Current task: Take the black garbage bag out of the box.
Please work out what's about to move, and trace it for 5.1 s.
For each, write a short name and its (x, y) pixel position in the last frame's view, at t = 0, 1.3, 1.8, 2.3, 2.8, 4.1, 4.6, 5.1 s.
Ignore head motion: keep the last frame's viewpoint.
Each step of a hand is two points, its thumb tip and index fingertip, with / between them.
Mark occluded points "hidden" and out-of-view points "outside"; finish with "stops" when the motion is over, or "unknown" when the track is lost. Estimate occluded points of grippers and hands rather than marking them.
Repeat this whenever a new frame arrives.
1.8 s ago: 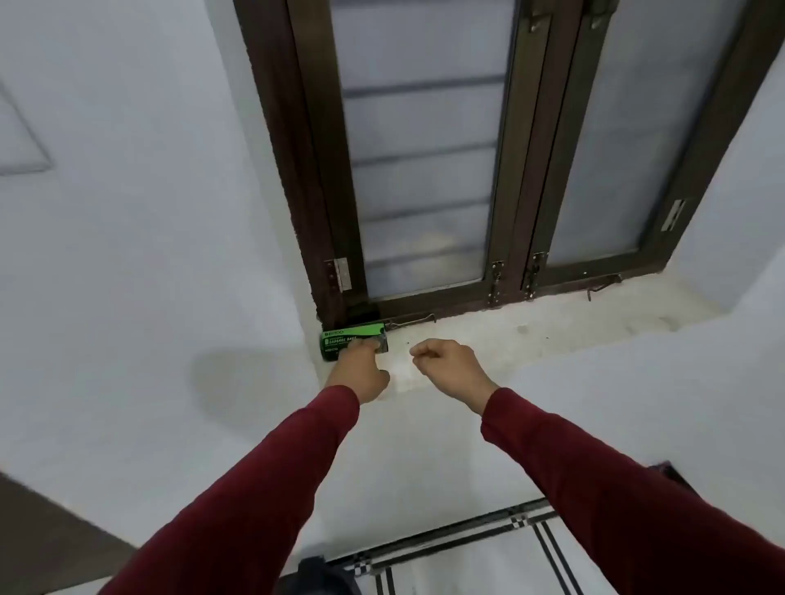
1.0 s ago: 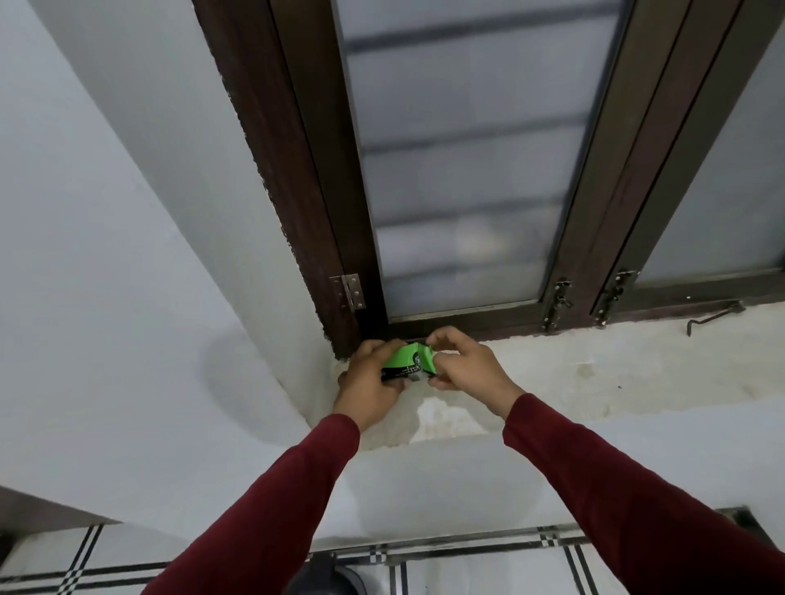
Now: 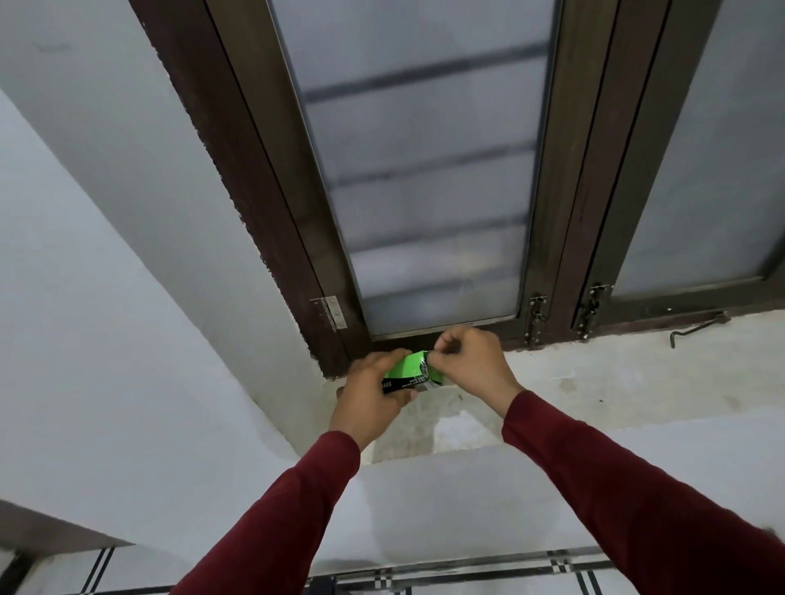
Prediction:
green and black garbage bag box: (404, 372) (414, 343) (386, 377) (354, 389) stops
roll of black garbage bags: hidden (458, 359) (448, 361) (418, 383) (400, 384) (411, 383) (415, 381) (420, 383)
black garbage bag: hidden hidden hidden hidden (448, 375) (458, 393) (462, 393) (477, 394)
left hand: (415, 393)/(407, 351) (408, 356)/(417, 312) (394, 372)/(387, 344) (411, 355)/(430, 364) (418, 386)/(424, 379) (417, 368)/(434, 369) (432, 376)/(438, 370) (440, 388)/(445, 376)
right hand: (433, 360)/(438, 356) (454, 351)/(446, 348) (448, 368)/(451, 356) (450, 373)/(447, 363) (450, 348)/(490, 349) (465, 381)/(463, 369) (446, 375)/(478, 375) (494, 380)/(461, 375)

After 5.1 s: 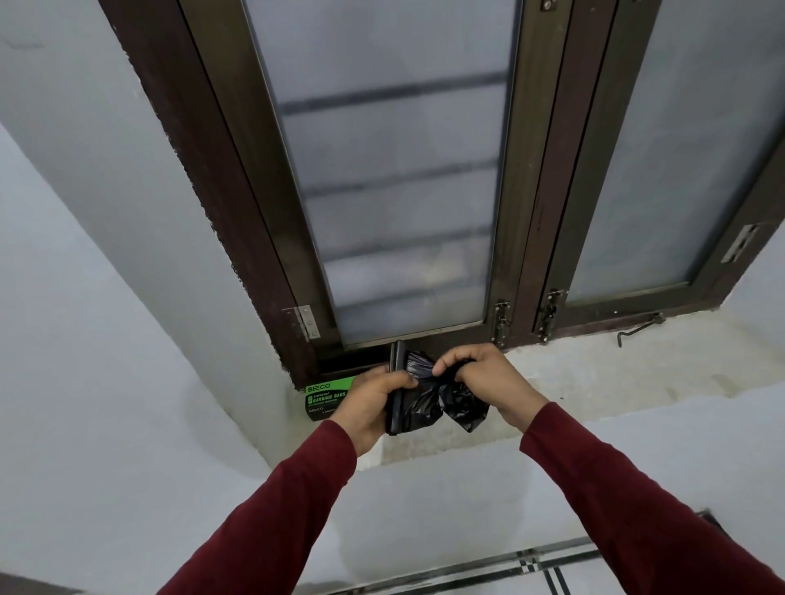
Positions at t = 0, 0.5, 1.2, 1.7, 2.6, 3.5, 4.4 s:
roll of black garbage bags: (396, 388) (396, 390) (408, 392) (411, 396) (413, 379) (402, 377) (398, 380)
black garbage bag: (451, 395) (448, 391) (452, 403) (449, 404) (474, 412) (452, 408) (489, 403)
left hand: (416, 391)/(420, 380) (406, 380)/(417, 375) (417, 375)/(426, 374) (418, 381)/(428, 375) (421, 358)/(422, 347) (401, 363)/(412, 354) (400, 369)/(410, 361)
right hand: (467, 381)/(436, 377) (430, 377)/(435, 363) (428, 373)/(434, 364) (431, 374)/(436, 371) (436, 389)/(434, 386) (447, 379)/(446, 387) (479, 373)/(471, 370)

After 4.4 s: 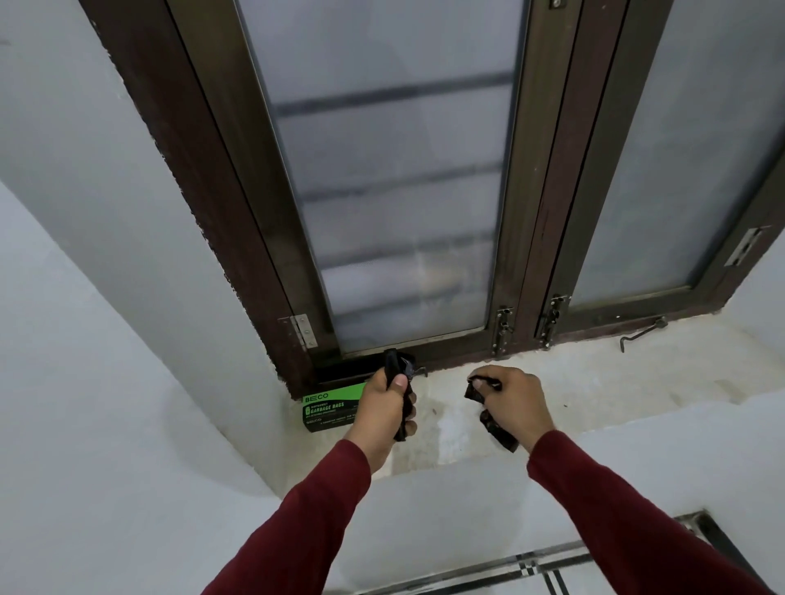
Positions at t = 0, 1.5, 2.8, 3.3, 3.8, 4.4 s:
green and black garbage bag box: (335, 406) (335, 406) (355, 404) (357, 413) (362, 405) (350, 401)
roll of black garbage bags: (399, 391) (437, 393) (419, 376) (416, 364) (384, 364) hidden
black garbage bag: (493, 415) (495, 365) stops
left hand: (401, 380)/(412, 371) (419, 390)/(414, 380) (383, 410)/(383, 392) (373, 373)/(371, 376) (383, 395)/(366, 358) (365, 396)/(352, 373)
right hand: (482, 382)/(473, 379) (442, 390)/(438, 382) (441, 374)/(431, 365) (441, 359)/(430, 351) (389, 356)/(376, 348) (377, 357)/(373, 348)

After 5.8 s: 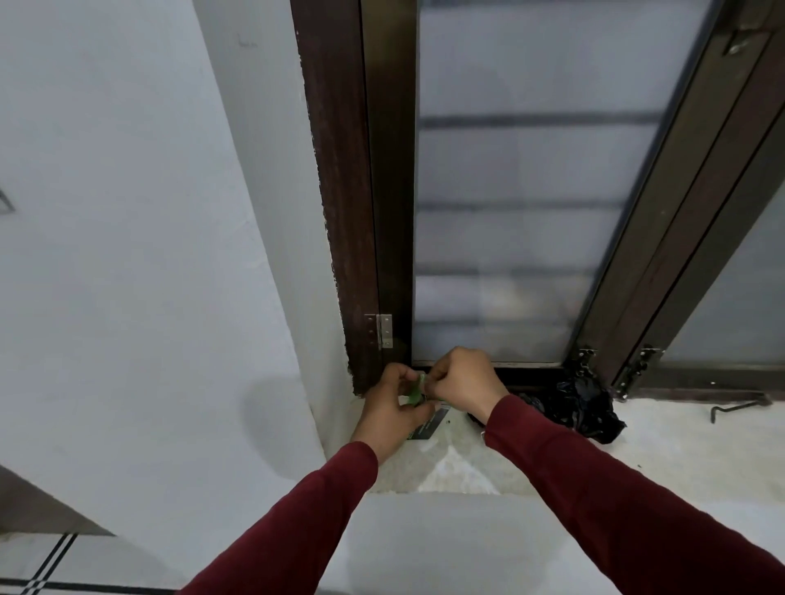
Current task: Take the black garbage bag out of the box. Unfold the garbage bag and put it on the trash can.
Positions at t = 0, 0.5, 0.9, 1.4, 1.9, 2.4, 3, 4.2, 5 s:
green and black garbage bag box: (426, 411) (414, 398) (398, 406) (383, 415) stops
black garbage bag: (567, 407) (567, 407) (567, 407) (543, 419) (531, 403) (507, 449) outside hidden outside
left hand: (435, 406)/(416, 380) (403, 417)/(406, 388) (366, 417)/(387, 383) (490, 434)/(473, 373) (502, 363)/(490, 366) (499, 419)/(498, 425) outside unknown
right hand: (429, 387)/(428, 387) (439, 390)/(437, 391) (468, 418)/(453, 401) (499, 396)/(490, 398) (517, 382)/(504, 371) (508, 435)/(497, 419) outside/(495, 579) outside outside

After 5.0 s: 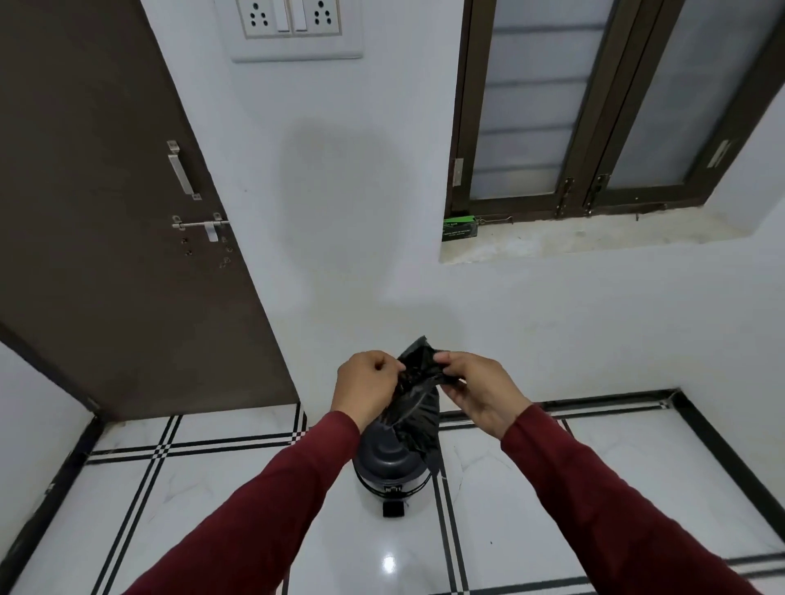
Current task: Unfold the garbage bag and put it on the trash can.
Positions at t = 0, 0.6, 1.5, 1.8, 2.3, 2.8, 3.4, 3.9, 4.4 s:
black garbage bag: (416, 397) (419, 399) (420, 393) (410, 404) (426, 363) (423, 396) (431, 350) (426, 353) (367, 425)
left hand: (389, 367)/(405, 375) (354, 376)/(391, 368) (379, 427)/(386, 386) (408, 368)/(410, 380) (378, 371)/(374, 345) (388, 390)/(379, 375) (376, 379)/(366, 343) (369, 376)/(359, 341) (314, 415)/(320, 407)
right hand: (448, 378)/(435, 363) (458, 388)/(448, 356) (459, 396)/(451, 385) (420, 381)/(425, 373) (472, 355)/(474, 334) (475, 385)/(465, 367) (498, 362)/(493, 337) (486, 358)/(487, 336) (425, 410)/(415, 401)

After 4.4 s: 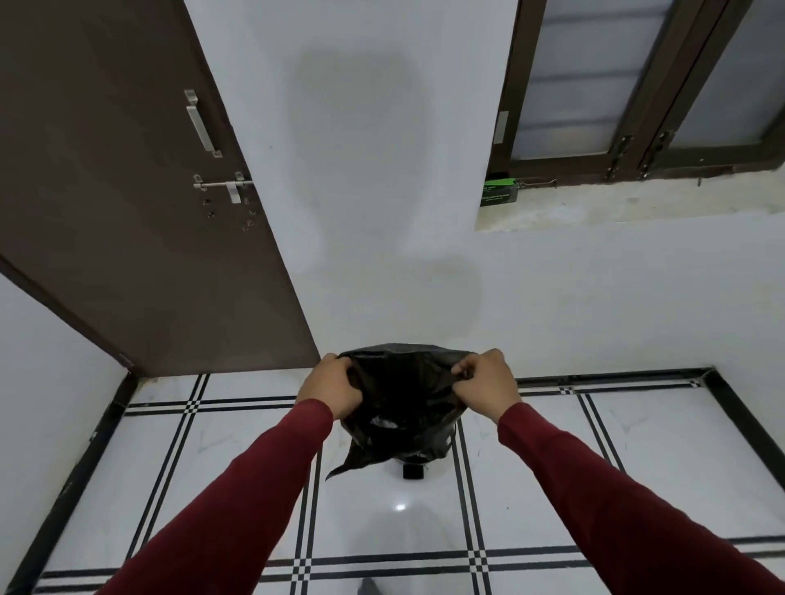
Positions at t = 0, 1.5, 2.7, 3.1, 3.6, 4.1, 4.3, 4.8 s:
black garbage bag: (402, 402) (399, 352) (412, 402) (410, 418) (409, 392) (413, 401) (414, 397) (415, 394)
left hand: (348, 390)/(353, 381) (356, 364)/(358, 349) (389, 399)/(387, 378) (385, 416)/(389, 400) (390, 394)/(391, 373) (385, 400)/(389, 381) (387, 394)/(390, 374) (380, 402)/(389, 387)
right hand: (463, 390)/(452, 380) (432, 355)/(442, 329) (432, 403)/(439, 385) (436, 427)/(434, 410) (429, 396)/(429, 382) (437, 405)/(442, 383) (442, 397)/(444, 374) (456, 411)/(447, 405)

